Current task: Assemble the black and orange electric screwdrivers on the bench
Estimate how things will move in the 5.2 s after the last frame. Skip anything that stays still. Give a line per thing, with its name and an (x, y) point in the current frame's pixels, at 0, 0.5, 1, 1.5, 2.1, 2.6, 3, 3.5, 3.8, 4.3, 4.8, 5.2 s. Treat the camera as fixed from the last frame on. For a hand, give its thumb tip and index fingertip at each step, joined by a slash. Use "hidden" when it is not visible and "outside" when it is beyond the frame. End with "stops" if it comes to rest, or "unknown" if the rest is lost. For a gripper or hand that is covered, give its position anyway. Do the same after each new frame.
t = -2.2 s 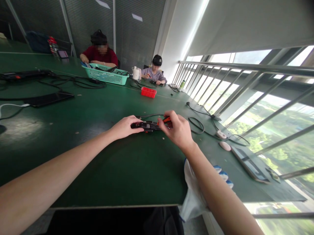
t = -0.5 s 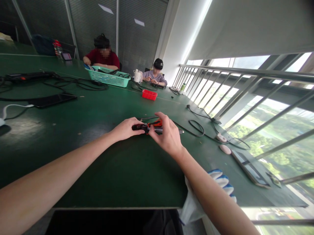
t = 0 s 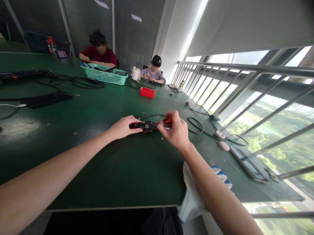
orange and black hand screwdriver: (168, 120) (171, 117) (167, 117) (154, 124) (169, 120) (166, 120) (170, 116) (168, 118) (156, 121) (156, 123) (166, 122) (171, 117)
right hand: (161, 122)/(165, 118) (164, 118)/(169, 114) (161, 119)/(165, 114) (149, 125)/(151, 119) (161, 123)/(165, 119) (159, 123)/(162, 116) (164, 117)/(168, 112) (161, 119)/(166, 113) (150, 124)/(153, 117) (152, 124)/(154, 118) (161, 121)/(163, 119) (164, 118)/(169, 114)

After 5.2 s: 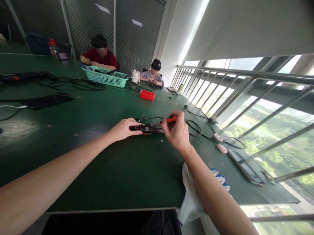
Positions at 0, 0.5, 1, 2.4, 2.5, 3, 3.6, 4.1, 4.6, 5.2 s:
orange and black hand screwdriver: (171, 119) (166, 121) (161, 129) (189, 128) (189, 127) (196, 110) (193, 113) (190, 114) (196, 114) (177, 122)
black corded electric screwdriver: (153, 129) (153, 130) (156, 129) (191, 132) (191, 131) (191, 133) stops
left hand: (143, 133)/(143, 126) (142, 133)/(142, 124) (142, 130)/(145, 124) (138, 128)/(140, 124) stops
right hand: (164, 121)/(169, 117) (163, 124)/(164, 118) (154, 134)/(152, 124) (184, 132)/(189, 131) (183, 131)/(189, 130) (190, 111)/(193, 109) (191, 113)/(195, 112) (188, 114)/(189, 109) (195, 114)/(194, 111) (183, 131)/(189, 129)

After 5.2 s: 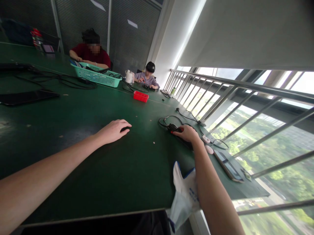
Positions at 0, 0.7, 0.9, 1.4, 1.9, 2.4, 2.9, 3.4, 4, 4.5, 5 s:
orange and black hand screwdriver: (169, 125) (144, 135) (158, 130) (186, 127) (179, 128) (169, 126) (186, 127) (183, 130) (159, 131) (149, 132) (151, 132)
black corded electric screwdriver: (182, 134) (182, 134) (182, 134) (182, 134) (182, 134) (182, 134) (182, 134) (184, 135) (154, 129) (143, 129) (144, 130)
black screwdriver housing cover: (179, 131) (138, 136) (150, 130) (168, 135) (168, 135) (166, 132) (185, 127) (180, 133) hidden hidden hidden
left hand: (131, 130)/(132, 128) (134, 137)/(135, 126) (133, 142)/(136, 124) (133, 135)/(133, 135) (130, 140)/(132, 130) (133, 142)/(133, 125) (133, 136)/(135, 128) (132, 137)/(135, 129) (141, 134)/(145, 131) (136, 130)/(138, 124) (136, 133)/(140, 123)
right hand: (174, 133)/(180, 132) (137, 143)/(139, 135) (150, 137)/(151, 131) (181, 127)/(183, 129) (175, 130)/(179, 132) (160, 130)/(166, 126) (179, 131)/(183, 126) (179, 135)/(181, 130) (155, 130)/(151, 124) (145, 132)/(143, 130) (151, 131)/(150, 127)

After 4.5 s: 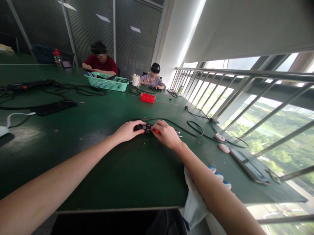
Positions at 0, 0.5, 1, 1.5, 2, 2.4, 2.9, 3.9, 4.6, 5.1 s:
orange and black hand screwdriver: (158, 132) (160, 132) (158, 136) (152, 141) (160, 130) (157, 131) (155, 137) (154, 143) (159, 129) (157, 129)
left hand: (145, 131)/(146, 124) (145, 133)/(148, 123) (143, 132)/(145, 123) (143, 135)/(146, 126) (146, 137)/(147, 128) (146, 135)/(146, 127) (146, 134)/(145, 127) (146, 137)/(146, 128) stops
right hand: (154, 132)/(152, 130) (159, 131)/(159, 127) (151, 137)/(152, 134) (149, 140)/(149, 140) (155, 130)/(153, 128) (151, 130)/(150, 130) (152, 134)/(149, 132) (150, 144)/(146, 144) (155, 128)/(152, 128) (153, 128)/(150, 126)

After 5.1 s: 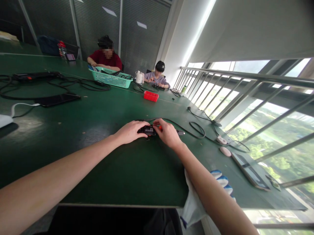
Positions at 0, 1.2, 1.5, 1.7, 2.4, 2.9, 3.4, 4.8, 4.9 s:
orange and black hand screwdriver: (160, 127) (159, 132) (170, 122) (168, 125) (162, 126) (161, 126) (157, 126) (175, 123) (176, 122)
left hand: (148, 136)/(150, 126) (148, 129)/(150, 125) (145, 129)/(145, 127) (145, 130)/(144, 128) stops
right hand: (156, 127)/(153, 124) (157, 130)/(153, 127) (166, 125)/(165, 120) (160, 127)/(164, 121) (155, 128)/(159, 123) (154, 128)/(157, 123) (153, 129)/(154, 124) (168, 122)/(174, 118) (168, 121)/(174, 118)

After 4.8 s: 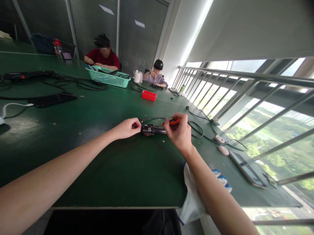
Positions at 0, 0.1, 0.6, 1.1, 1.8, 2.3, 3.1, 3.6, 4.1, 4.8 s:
orange and black hand screwdriver: (174, 122) (174, 121) (170, 120) (159, 125) (173, 124) (170, 122) (168, 119) (159, 126) (158, 126) (172, 125)
right hand: (166, 121)/(172, 117) (167, 121)/(173, 117) (164, 122)/(170, 118) (154, 127)/(156, 121) (165, 124)/(169, 122) (164, 125)/(167, 117) (163, 124)/(167, 116) (153, 127)/(156, 124) (153, 128)/(154, 122) (165, 125)/(168, 123)

